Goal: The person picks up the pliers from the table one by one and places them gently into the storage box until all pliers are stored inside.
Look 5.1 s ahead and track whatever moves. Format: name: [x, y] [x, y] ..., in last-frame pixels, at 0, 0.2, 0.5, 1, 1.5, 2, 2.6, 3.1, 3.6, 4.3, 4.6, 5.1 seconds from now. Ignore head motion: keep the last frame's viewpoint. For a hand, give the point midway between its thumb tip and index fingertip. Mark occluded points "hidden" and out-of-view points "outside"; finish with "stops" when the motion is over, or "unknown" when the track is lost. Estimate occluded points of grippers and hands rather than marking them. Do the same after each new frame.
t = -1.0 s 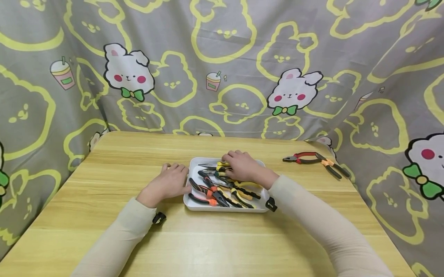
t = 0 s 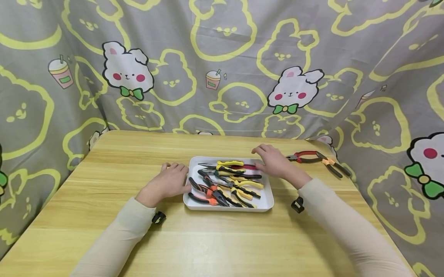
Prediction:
red and black combination pliers: [304, 157] [304, 157] [304, 157] [304, 157] [304, 157] [299, 159] [299, 159] [298, 159] [296, 159] [292, 159] [290, 159] [284, 159]
right hand: [254, 159] [262, 158] [270, 157] [282, 158] [290, 157] [298, 158] [304, 159] [303, 161] [299, 161] [295, 161] [293, 160] [286, 161]

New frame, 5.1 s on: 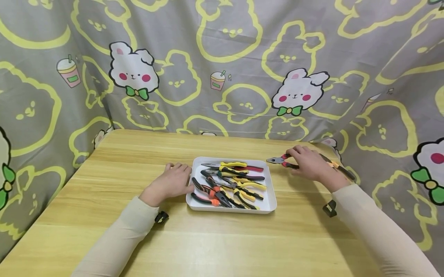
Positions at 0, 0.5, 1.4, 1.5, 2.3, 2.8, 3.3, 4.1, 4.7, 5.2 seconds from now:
red and black combination pliers: [288, 161] [279, 164] [254, 171] [251, 172] [223, 192] [218, 198] [219, 200] [225, 199] stops
right hand: [290, 163] [282, 166] [257, 173] [253, 175] [228, 193] [220, 198] [220, 200] [231, 199] [235, 199] [242, 191]

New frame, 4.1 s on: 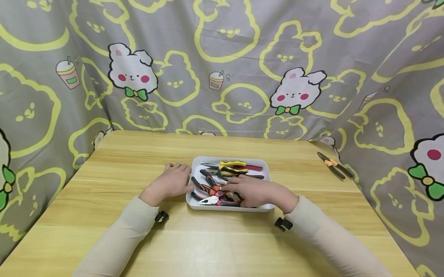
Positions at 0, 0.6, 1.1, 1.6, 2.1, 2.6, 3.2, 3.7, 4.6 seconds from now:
right hand: [230, 198] [235, 197] [241, 190] [254, 182] [275, 174] [291, 166] [309, 162] [320, 162] [329, 163]

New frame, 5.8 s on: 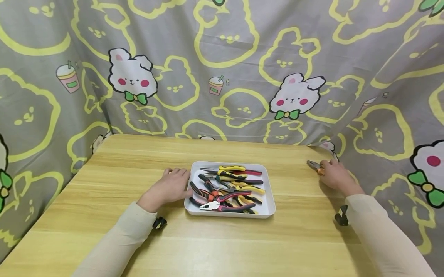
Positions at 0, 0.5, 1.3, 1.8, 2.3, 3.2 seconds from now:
orange and black combination pliers: [324, 172] [316, 166] [293, 159] [278, 160] [264, 163] hidden
right hand: [322, 168] [314, 165] [293, 160] [277, 161] [263, 164] unknown

